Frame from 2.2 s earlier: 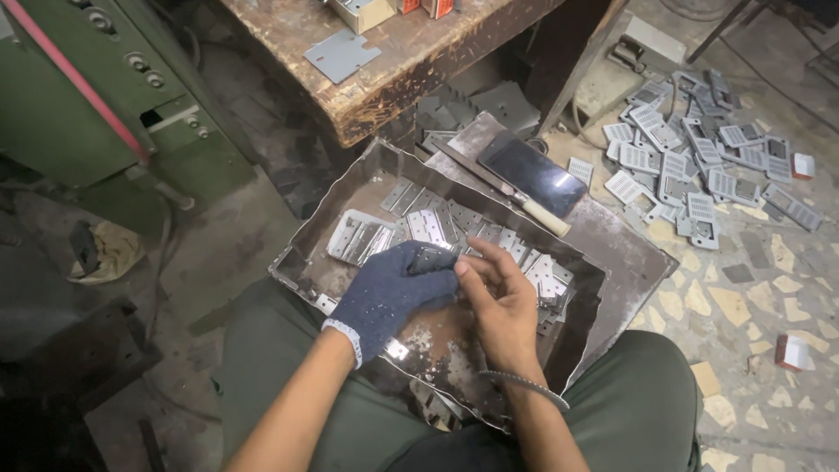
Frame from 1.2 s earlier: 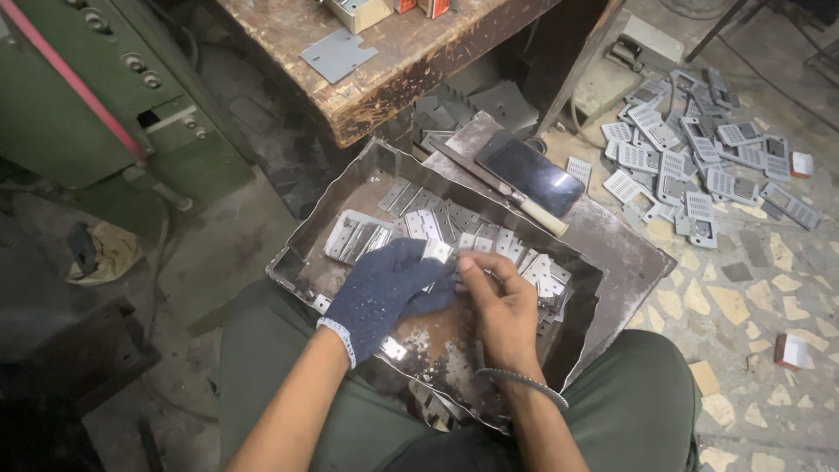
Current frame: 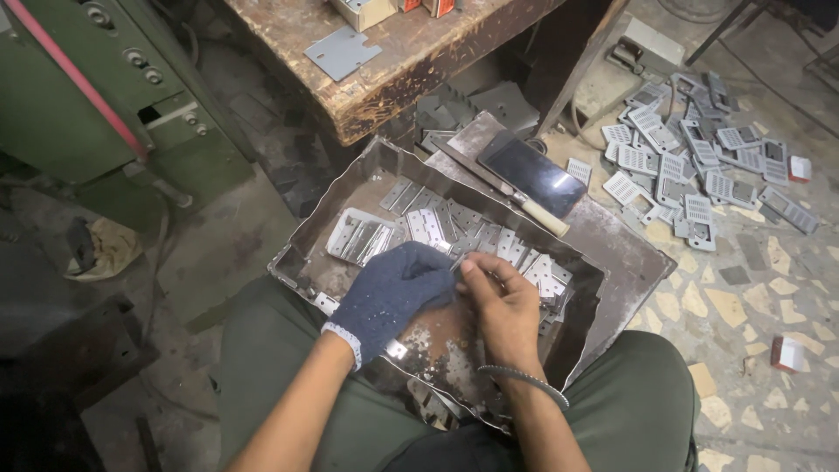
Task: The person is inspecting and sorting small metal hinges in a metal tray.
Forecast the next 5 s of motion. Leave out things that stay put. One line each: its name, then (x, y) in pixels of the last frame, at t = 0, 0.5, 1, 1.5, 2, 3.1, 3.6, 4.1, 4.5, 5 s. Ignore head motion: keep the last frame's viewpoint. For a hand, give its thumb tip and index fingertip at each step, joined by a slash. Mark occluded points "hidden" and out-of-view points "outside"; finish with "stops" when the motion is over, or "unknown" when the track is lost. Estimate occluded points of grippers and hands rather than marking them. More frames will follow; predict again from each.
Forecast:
small silver metal hinge: (454, 265) (456, 265) (453, 272) (471, 270) (465, 265) (479, 270) (479, 270) (479, 270) hidden hidden
bunch of silver metal hinges: (374, 240) (374, 240) (374, 240) (374, 240) (374, 240) (385, 239) (382, 236) (380, 233) (398, 246) (433, 275)
left hand: (445, 277)/(447, 272) (447, 278)/(446, 270) (435, 264)/(440, 257) (448, 285)/(455, 256) (440, 275)/(446, 254) (389, 255)/(372, 232) (379, 237)/(370, 234) (379, 242)/(363, 235) (413, 280)/(408, 244) (443, 314)/(453, 286)
right hand: (469, 266)/(466, 258) (466, 272)/(465, 260) (466, 265)/(456, 265) (488, 255)/(476, 267) (486, 256)/(473, 264) (502, 265)/(506, 256) (503, 266)/(509, 258) (499, 264)/(496, 262) (480, 258)/(473, 254) (473, 264)/(457, 261)

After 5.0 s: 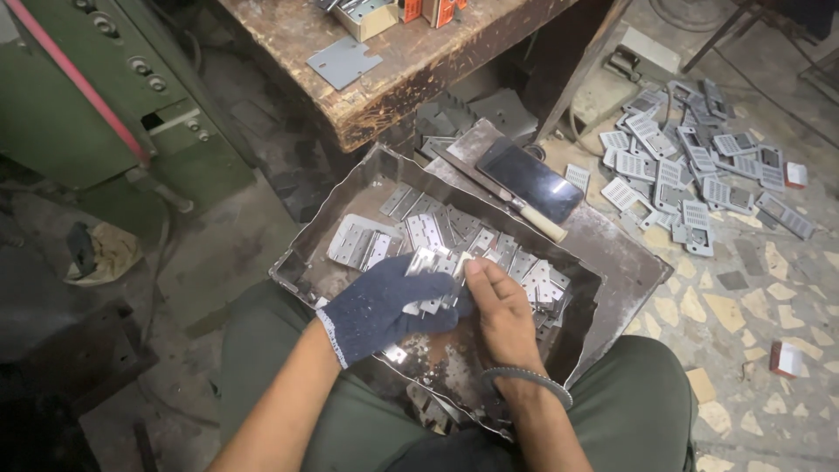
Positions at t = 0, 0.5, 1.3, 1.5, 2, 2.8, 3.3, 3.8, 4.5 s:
left hand: (443, 317)/(454, 290) (450, 310)/(463, 293) (456, 287)/(446, 282) (458, 290)/(443, 288) (447, 296)/(453, 287) (440, 269)/(443, 284) (434, 272)/(450, 267) (438, 282)/(458, 274) (455, 282)/(455, 291)
right hand: (473, 269)/(457, 266) (472, 273)/(469, 255) (464, 275)/(464, 254) (466, 276)/(463, 257) (466, 278)/(467, 260) (468, 272)/(461, 270) (486, 266)/(477, 267) (489, 261)/(470, 261) (469, 266)/(458, 267)

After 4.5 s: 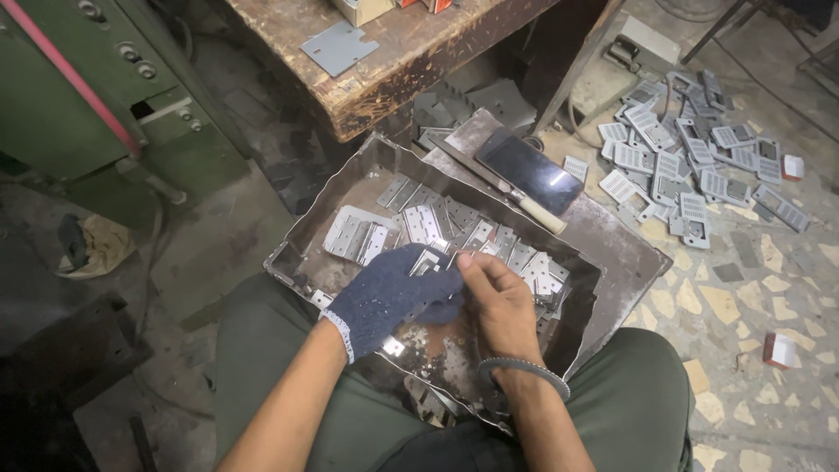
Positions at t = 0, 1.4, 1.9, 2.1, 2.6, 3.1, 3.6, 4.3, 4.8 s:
left hand: (452, 277)/(452, 285) (448, 284)/(448, 275) (437, 285)/(438, 283) (438, 276)/(445, 273) (434, 268)/(447, 264) (448, 275)/(454, 279) (426, 294)/(447, 268) (427, 284)/(436, 255) (440, 279)/(455, 265)
right hand: (467, 260)/(456, 261) (461, 269)/(456, 257) (476, 261)/(461, 264) (486, 260)/(478, 264) (466, 262)/(456, 262) (462, 263)/(454, 266) (497, 261)/(496, 252) (448, 275)/(452, 257) (464, 265)/(470, 260)

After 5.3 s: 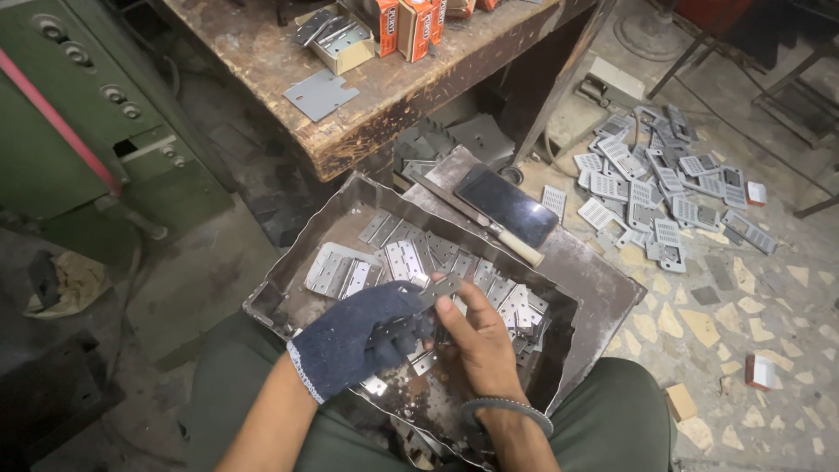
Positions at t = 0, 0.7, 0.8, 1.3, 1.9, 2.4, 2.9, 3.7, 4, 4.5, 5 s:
left hand: (402, 294)/(420, 301) (435, 313)/(440, 318) (438, 312)/(441, 319) (438, 311)/(441, 318) (437, 316)/(443, 317) (438, 312)/(435, 316) (433, 313)/(435, 315) (434, 322)/(433, 328) (397, 297)/(400, 278) (398, 312)/(406, 286) (414, 293)/(417, 285)
right hand: (441, 301)/(436, 282) (445, 296)/(446, 292) (444, 298)/(445, 293) (445, 295)/(442, 290) (456, 293)/(442, 287) (446, 298)/(447, 281) (457, 297)/(458, 290) (463, 295)/(453, 277) (462, 301)/(461, 272) (461, 303)/(462, 273) (436, 307)/(433, 297)

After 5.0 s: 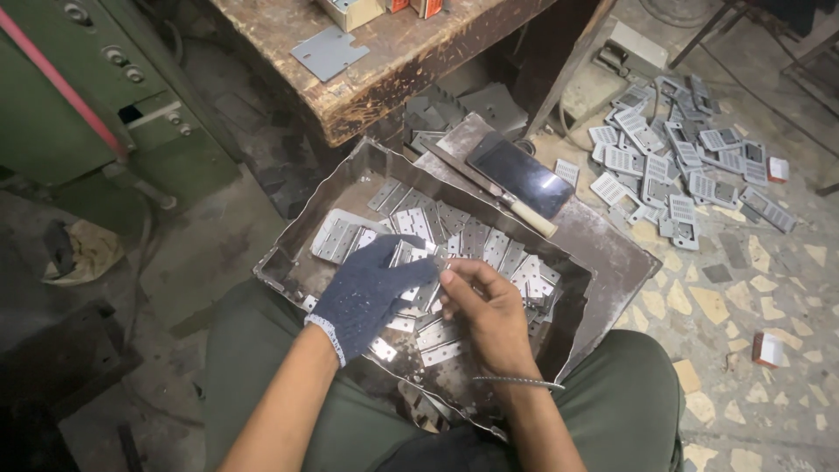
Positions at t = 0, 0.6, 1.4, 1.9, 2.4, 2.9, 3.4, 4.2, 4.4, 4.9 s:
bunch of silver metal hinges: (417, 278) (431, 271) (424, 273) (418, 264) (425, 266) (431, 271) (418, 277) (431, 283) (427, 282) (437, 280)
left hand: (423, 264)/(427, 257) (436, 281)/(448, 276) (440, 283)/(444, 284) (429, 282)/(435, 254) (425, 272)/(431, 273) (439, 284)/(453, 269) (415, 281)/(430, 252) (434, 273)/(446, 274) (430, 276)/(444, 271) (442, 278)/(452, 275)
right hand: (446, 279)/(442, 269) (464, 271)/(462, 249) (465, 279)/(460, 253) (478, 271)/(487, 240) (451, 278)/(447, 273) (454, 275)/(449, 265) (490, 266)/(477, 266) (458, 271)/(453, 267) stops

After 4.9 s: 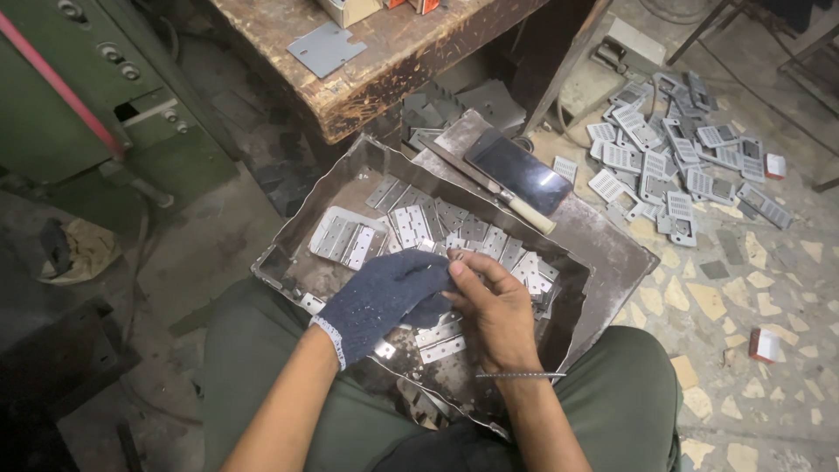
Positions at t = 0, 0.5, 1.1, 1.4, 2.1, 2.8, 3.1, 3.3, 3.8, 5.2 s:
bunch of silver metal hinges: (437, 277) (429, 288) (421, 267) (429, 282) (433, 290) (426, 298) (432, 298) (434, 285) (422, 294) (437, 276)
left hand: (441, 275)/(451, 272) (435, 270)/(446, 274) (421, 263)/(427, 250) (440, 272)/(448, 263) (443, 276)/(451, 267) (440, 279)/(451, 268) (445, 279)/(452, 268) (447, 282)/(452, 269) (436, 271)/(443, 268) (442, 278)/(453, 262)
right hand: (459, 269)/(454, 257) (465, 267)/(450, 262) (474, 271)/(476, 242) (455, 268)/(448, 260) (454, 270)/(453, 270) (461, 265)/(450, 263) stops

